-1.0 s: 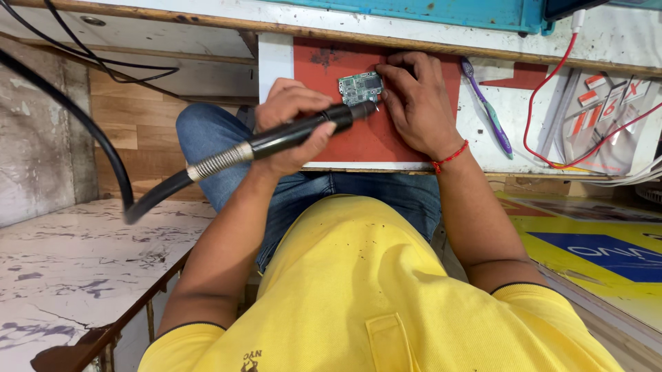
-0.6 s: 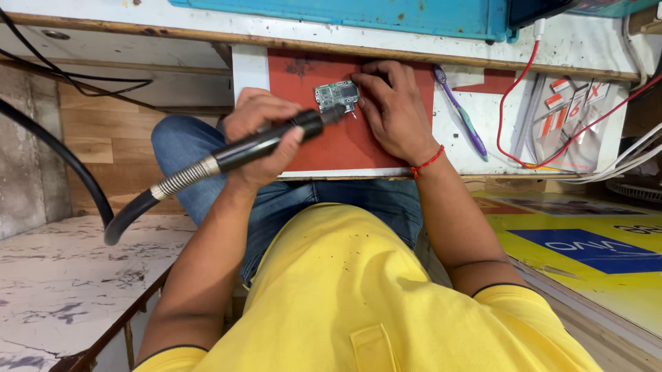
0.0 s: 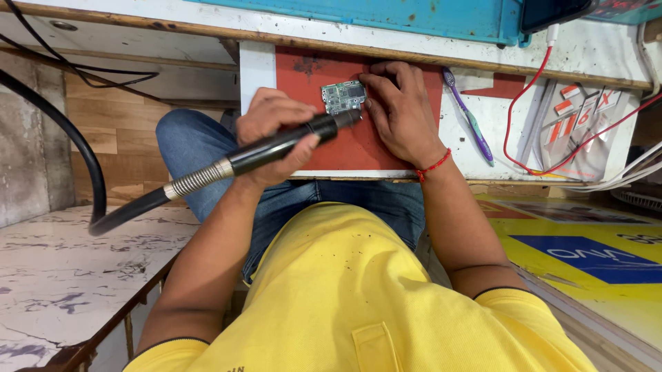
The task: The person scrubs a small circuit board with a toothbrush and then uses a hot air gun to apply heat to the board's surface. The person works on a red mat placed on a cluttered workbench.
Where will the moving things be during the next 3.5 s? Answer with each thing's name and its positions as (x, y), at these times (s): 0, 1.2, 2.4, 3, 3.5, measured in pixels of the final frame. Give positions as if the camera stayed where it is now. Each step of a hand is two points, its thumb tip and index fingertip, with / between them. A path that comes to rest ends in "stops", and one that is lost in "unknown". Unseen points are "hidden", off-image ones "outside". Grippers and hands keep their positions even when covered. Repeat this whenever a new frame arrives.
black hot air gun: (275, 148) (266, 142) (258, 130) (263, 141) (267, 140)
left hand: (309, 130)/(299, 113) (303, 130)/(294, 112) (299, 118)/(292, 105) stops

